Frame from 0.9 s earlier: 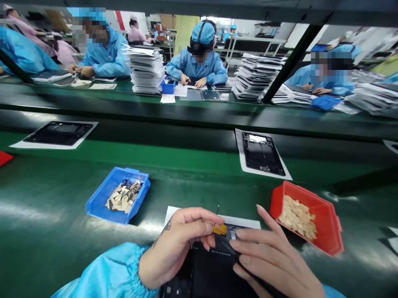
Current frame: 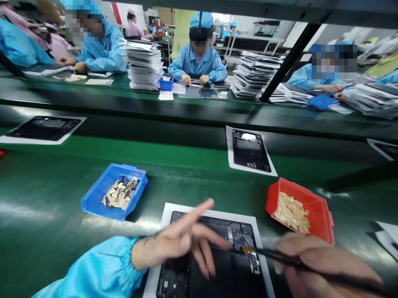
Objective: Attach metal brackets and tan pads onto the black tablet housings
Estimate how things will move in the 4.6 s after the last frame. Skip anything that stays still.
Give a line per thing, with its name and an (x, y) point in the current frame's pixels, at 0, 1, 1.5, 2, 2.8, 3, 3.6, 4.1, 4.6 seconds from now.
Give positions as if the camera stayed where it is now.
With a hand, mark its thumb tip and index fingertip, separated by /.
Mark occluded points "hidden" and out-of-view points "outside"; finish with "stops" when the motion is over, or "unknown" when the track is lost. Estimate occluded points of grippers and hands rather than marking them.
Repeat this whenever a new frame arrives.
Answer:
black tweezers: (298, 263) (206, 204) (207, 211) (206, 211) (205, 211) (205, 211) (205, 214) (206, 217) (211, 215)
small metal bracket with amber tab: (243, 250) (186, 219) (188, 222) stops
left hand: (193, 237)/(210, 200) (176, 236)/(187, 230) (179, 239)/(188, 235) (178, 241)/(187, 237) (178, 239)/(186, 233) (179, 237)/(185, 225) stops
right hand: (305, 268)/(303, 262) (195, 204)/(200, 205) (197, 214)/(197, 215) (196, 213)/(197, 215) (196, 213)/(196, 215) (195, 213)/(196, 215) (194, 214)/(196, 217) (195, 217)/(195, 219) (199, 216)/(200, 217)

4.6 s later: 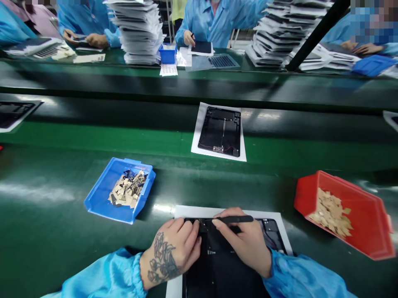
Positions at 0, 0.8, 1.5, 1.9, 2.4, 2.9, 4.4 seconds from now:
black tweezers: (233, 219) (231, 215) (229, 219) (232, 219) (222, 231) (223, 221) (215, 260)
left hand: (197, 238)/(200, 223) (197, 239)/(200, 222) (196, 238)/(206, 223) (197, 239)/(209, 220) (195, 238)/(206, 226) (196, 242)/(209, 228) (250, 116)/(257, 88)
right hand: (218, 220)/(219, 221) (218, 214)/(219, 217) (218, 217)/(218, 219) (221, 218)/(218, 214) (212, 230)/(211, 233) (212, 220)/(213, 220) (201, 270)/(205, 268)

